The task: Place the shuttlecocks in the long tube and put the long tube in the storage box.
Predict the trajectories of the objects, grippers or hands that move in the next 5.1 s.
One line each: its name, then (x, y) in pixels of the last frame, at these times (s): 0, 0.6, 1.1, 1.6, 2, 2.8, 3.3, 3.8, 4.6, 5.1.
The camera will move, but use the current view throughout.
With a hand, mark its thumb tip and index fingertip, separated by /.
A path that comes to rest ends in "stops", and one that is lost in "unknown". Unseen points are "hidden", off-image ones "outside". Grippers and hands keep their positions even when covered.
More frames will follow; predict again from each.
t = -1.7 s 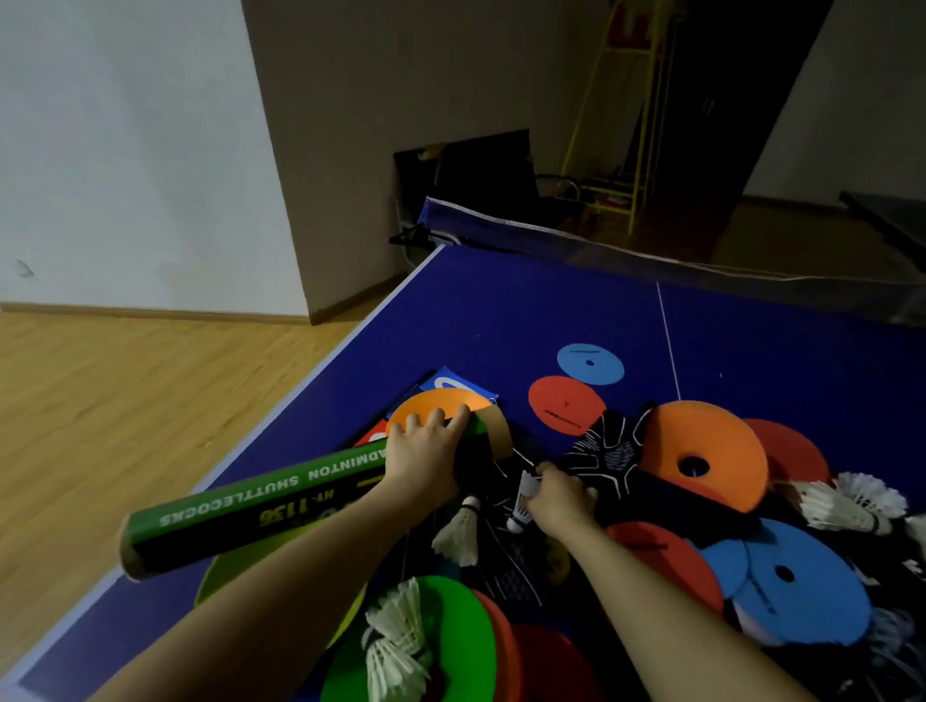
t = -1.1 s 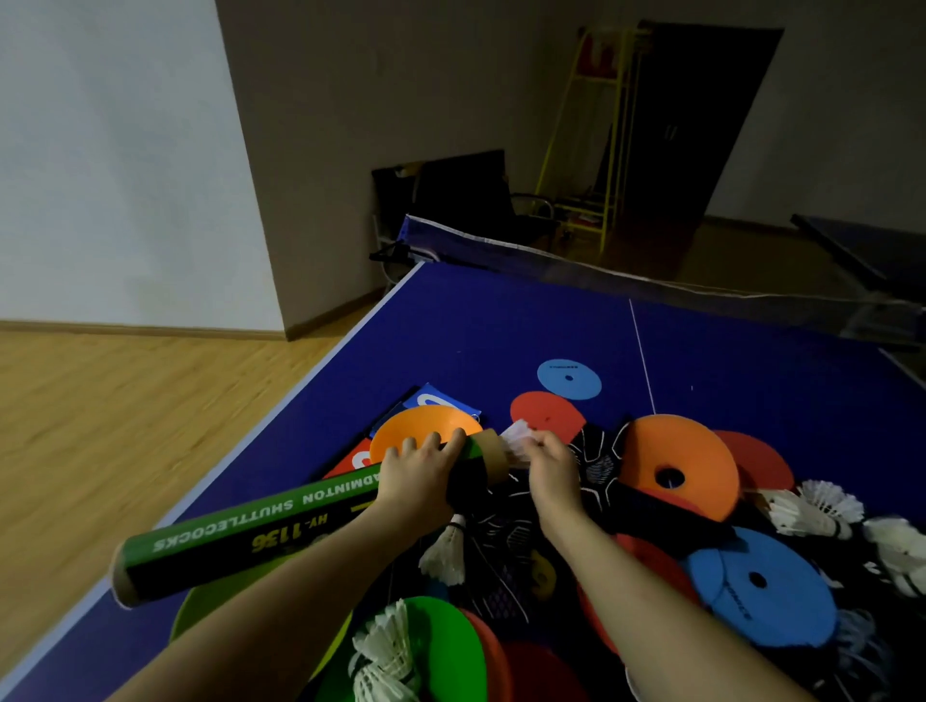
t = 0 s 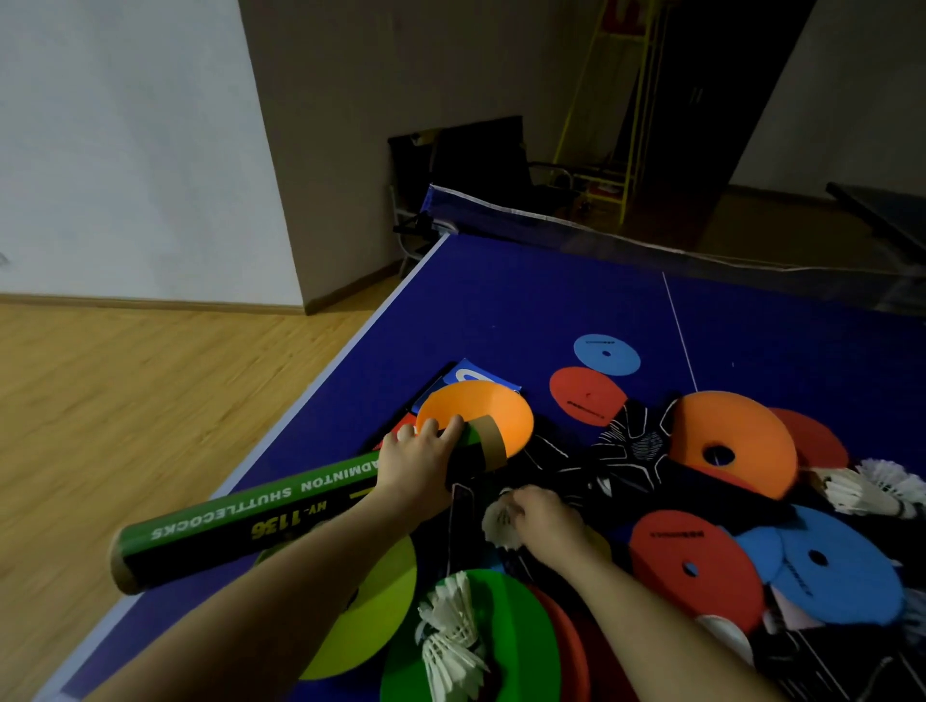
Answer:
long green shuttlecock tube: (307, 504) (349, 510) (337, 545) (200, 620) (179, 644) (155, 636) (132, 661) (128, 687) (124, 646) (194, 597)
white shuttlecock: (502, 522) (581, 457) hidden hidden hidden hidden hidden hidden hidden hidden
white shuttlecock: (450, 606) (450, 606) (450, 606) (449, 608) (460, 587) hidden hidden hidden hidden hidden
white shuttlecock: (450, 666) (450, 666) (450, 666) (450, 666) (450, 666) (450, 666) (450, 666) (455, 655) (471, 530) hidden
left hand: (455, 481)/(457, 402) (500, 498)/(507, 413) (503, 515)/(503, 420) (381, 569)/(392, 470) (365, 589)/(380, 486) (359, 582)/(376, 479) (340, 612)/(365, 506) (340, 639)/(370, 533) (334, 614)/(366, 506) (423, 587)/(442, 475)
right hand: (516, 501)/(505, 495) (591, 451)/(574, 440) (560, 440)/(523, 453) (471, 616)/(446, 590) (475, 593)/(464, 577) (428, 504)/(414, 495) (461, 600)/(471, 608) (479, 660)/(507, 628) (503, 544)/(513, 512) (504, 507)/(495, 492)

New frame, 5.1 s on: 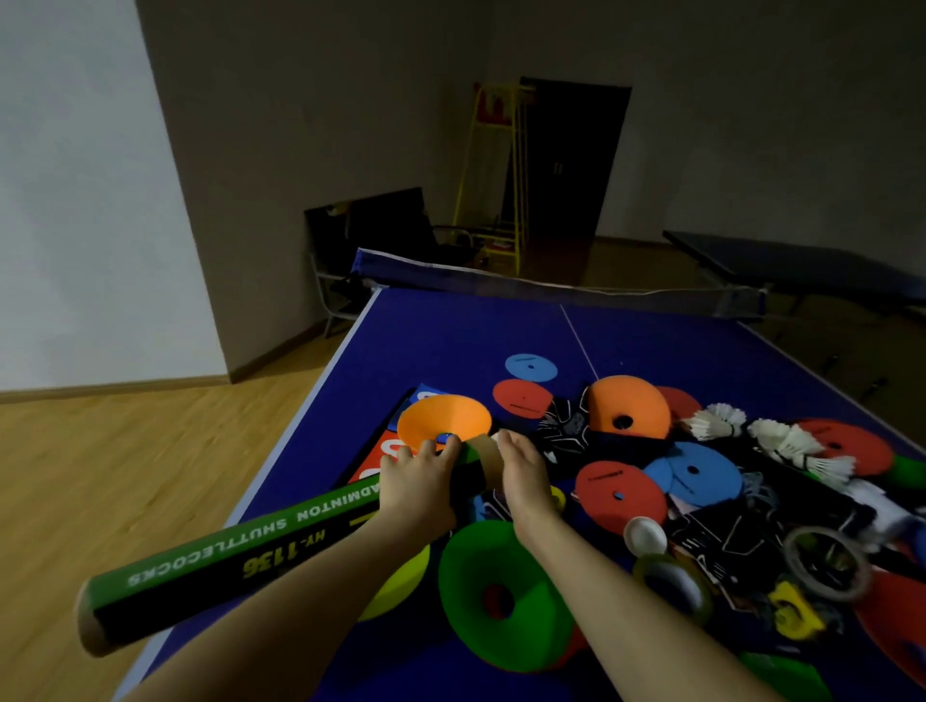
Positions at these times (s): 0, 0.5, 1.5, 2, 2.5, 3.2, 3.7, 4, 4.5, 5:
long green shuttlecock tube: (295, 537) (463, 468) (622, 453) (614, 446) (614, 448) (632, 430) (632, 424) (633, 431) (635, 438) (667, 441)
white shuttlecock: (709, 427) (709, 427) (714, 416) (717, 398) (728, 389) hidden hidden hidden hidden hidden
white shuttlecock: (726, 417) (726, 417) (726, 417) (726, 417) hidden hidden (727, 415) (732, 408) (756, 413) (774, 406)
left hand: (455, 499)/(456, 424) (590, 461)/(595, 395) (690, 424)/(671, 379) (696, 430)/(681, 383) (707, 428)/(681, 380) (713, 413)/(698, 366) (712, 414)/(694, 369) (713, 422)/(699, 376) (722, 432)/(716, 385) (756, 438)/(749, 392)
right hand: (501, 429)/(491, 430) (627, 408)/(621, 406) (717, 434)/(704, 427) (735, 401)/(732, 392) (749, 380)/(742, 387) (746, 390)/(733, 392) (739, 426)/(724, 421) (752, 411)/(739, 398) (789, 404)/(781, 393) (817, 385)/(779, 396)

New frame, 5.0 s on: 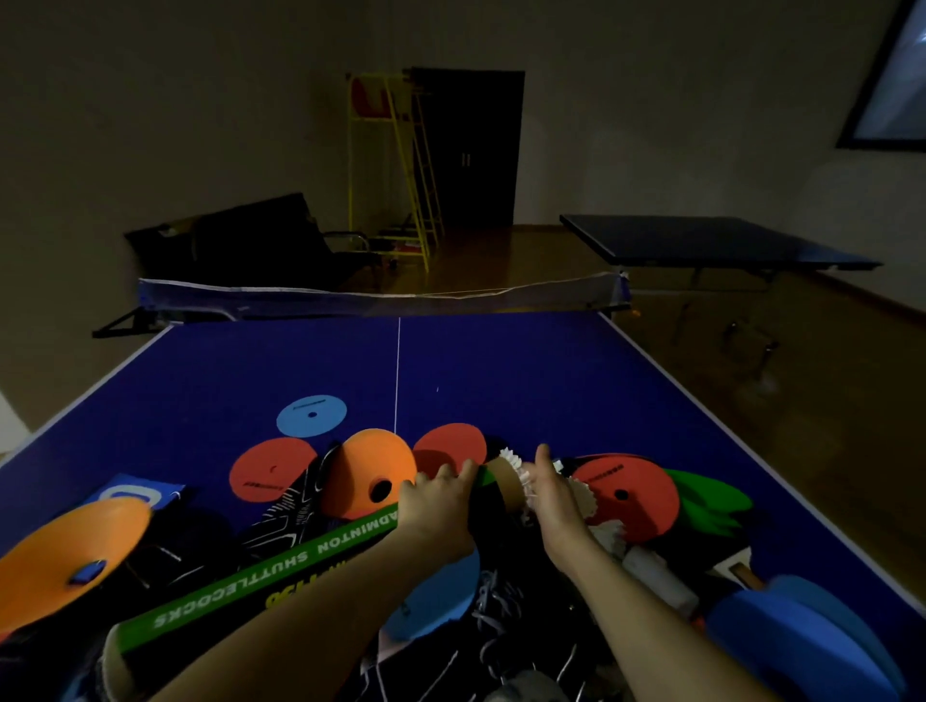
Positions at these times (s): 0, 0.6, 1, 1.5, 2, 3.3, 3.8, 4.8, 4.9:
long green shuttlecock tube: (318, 572) (353, 567) (362, 571) (370, 572) (359, 574) (364, 562) (376, 591) (345, 579) (346, 577)
white shuttlecock: (514, 469) (539, 461) hidden hidden hidden hidden hidden hidden hidden
white shuttlecock: (582, 501) hidden hidden hidden (572, 496) (555, 478) hidden hidden hidden
white shuttlecock: (608, 537) (608, 537) (608, 537) (608, 537) hidden hidden (607, 532) (530, 472) hidden
left hand: (468, 533)/(471, 458) (502, 529)/(500, 456) (511, 529)/(505, 456) (516, 532)/(508, 458) (501, 531)/(488, 461) (512, 552)/(519, 467) (523, 563)/(519, 485) (496, 540)/(486, 462) (497, 538)/(485, 460)
right hand: (540, 445)/(505, 461) (522, 459)/(525, 446) (522, 457)/(527, 462) (562, 468)/(550, 476) (567, 514)/(550, 503) (544, 485)/(548, 461) (606, 538)/(597, 535) (537, 453)/(519, 465) (528, 457)/(506, 471)

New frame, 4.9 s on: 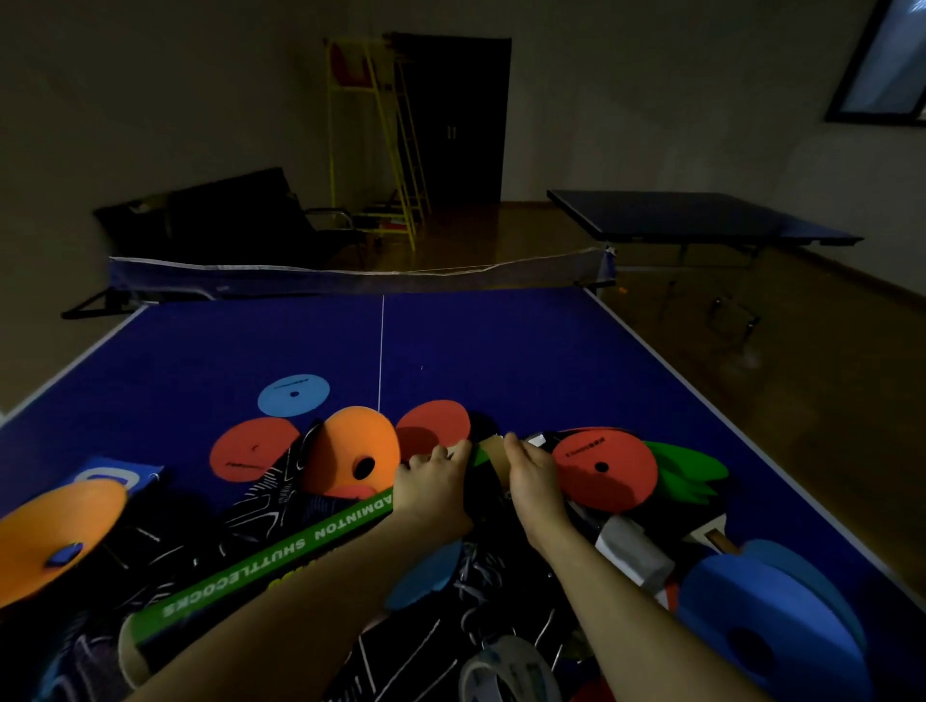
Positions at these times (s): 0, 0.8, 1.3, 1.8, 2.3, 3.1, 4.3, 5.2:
long green shuttlecock tube: (324, 553) (329, 578) (315, 587) (284, 593) (262, 625) (350, 613) (329, 612) outside
white shuttlecock: hidden (535, 468) (531, 467) (503, 488) (502, 509) hidden hidden hidden
white shuttlecock: hidden hidden hidden hidden (597, 608) (591, 624) (561, 511) (296, 668)
left hand: (476, 511)/(464, 436) (461, 514)/(443, 449) (454, 529)/(446, 455) (436, 556)/(439, 466) (441, 576)/(442, 488) (506, 580)/(505, 491) (492, 586)/(495, 491) (300, 693)/(331, 563)
right hand: (506, 432)/(485, 446) (530, 501)/(515, 489) (537, 469)/(531, 448) (515, 485)/(512, 465) (499, 506)/(506, 492) (607, 602)/(581, 601) (582, 520)/(569, 530) (325, 634)/(313, 630)

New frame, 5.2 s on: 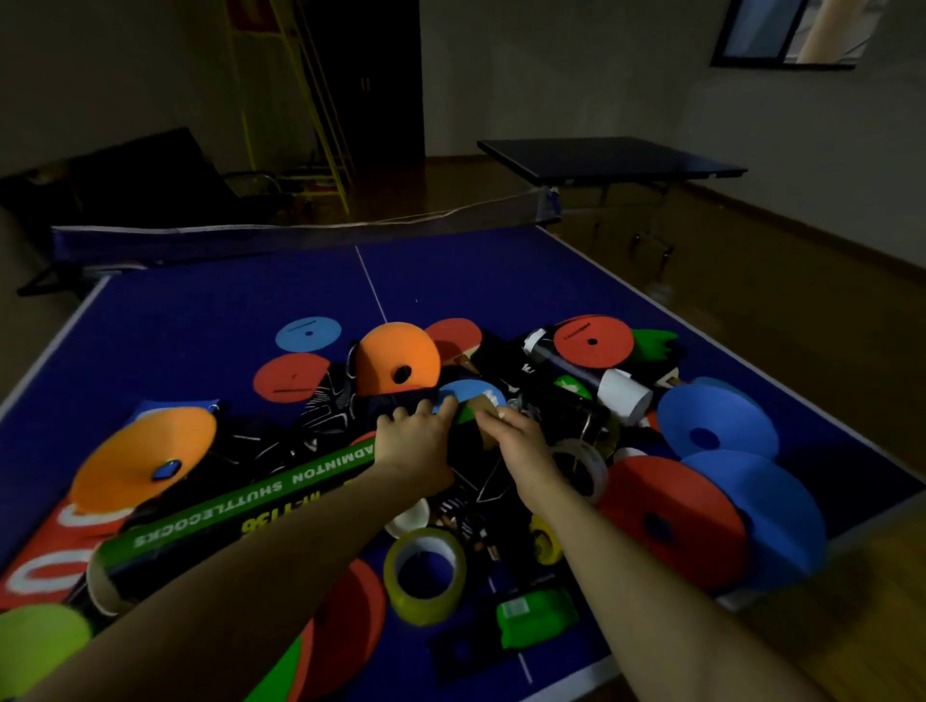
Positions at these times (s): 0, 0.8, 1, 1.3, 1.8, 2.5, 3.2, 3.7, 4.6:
long green shuttlecock tube: (297, 504) (175, 610) (177, 608) (176, 607) (149, 601) (190, 446) (185, 464) (164, 490) (165, 454)
white plastic tube cap: (408, 517) (408, 517) (400, 523) (401, 518) (386, 445) (374, 426) (362, 412) (349, 420) (353, 403)
left hand: (454, 465)/(452, 389) (335, 508)/(316, 433) (330, 507)/(312, 434) (328, 505)/(306, 432) (318, 490)/(290, 421) (307, 458)/(300, 376) (317, 414)/(285, 348) (299, 418)/(267, 351) (302, 434)/(304, 362)
right hand: (475, 413)/(467, 412) (393, 494)/(401, 469) (381, 521)/(404, 475) (408, 490)/(406, 479) (391, 413)/(378, 421) (350, 400)/(341, 395) (322, 349)/(326, 357) (294, 382)/(297, 383) (338, 337)/(311, 352)

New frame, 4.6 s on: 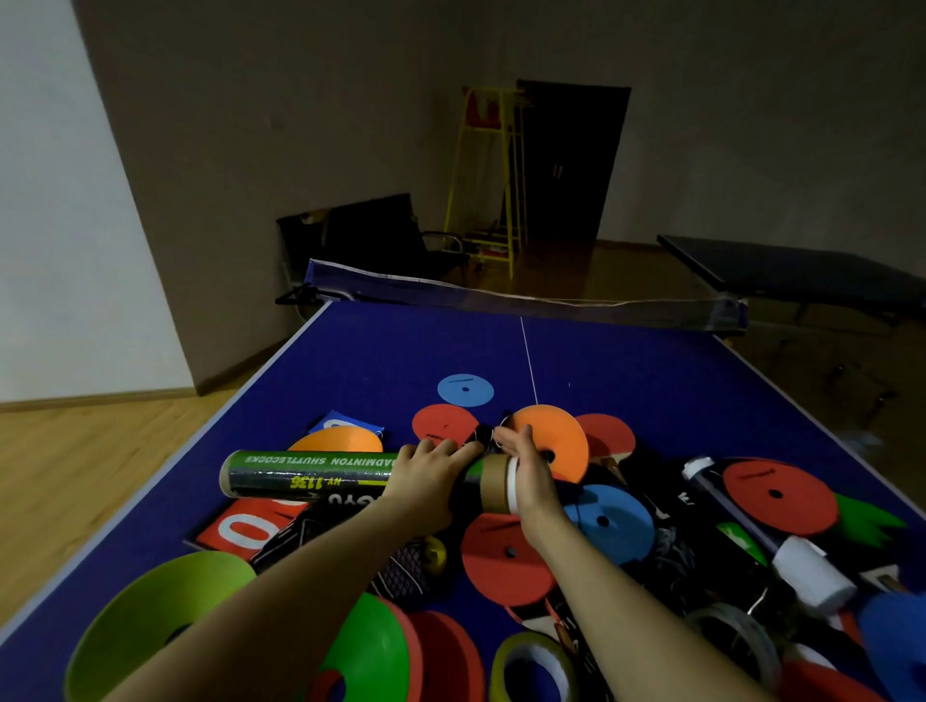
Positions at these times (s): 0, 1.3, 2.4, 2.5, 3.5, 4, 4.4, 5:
long green shuttlecock tube: (362, 478) (251, 544) outside outside outside outside outside outside
white plastic tube cap: (512, 485) (466, 496) outside outside outside outside outside outside
left hand: (463, 498)/(481, 433) (419, 531)/(422, 441) outside outside outside outside outside outside
right hand: (520, 423)/(490, 426) (461, 454)/(442, 463) outside outside outside outside outside outside

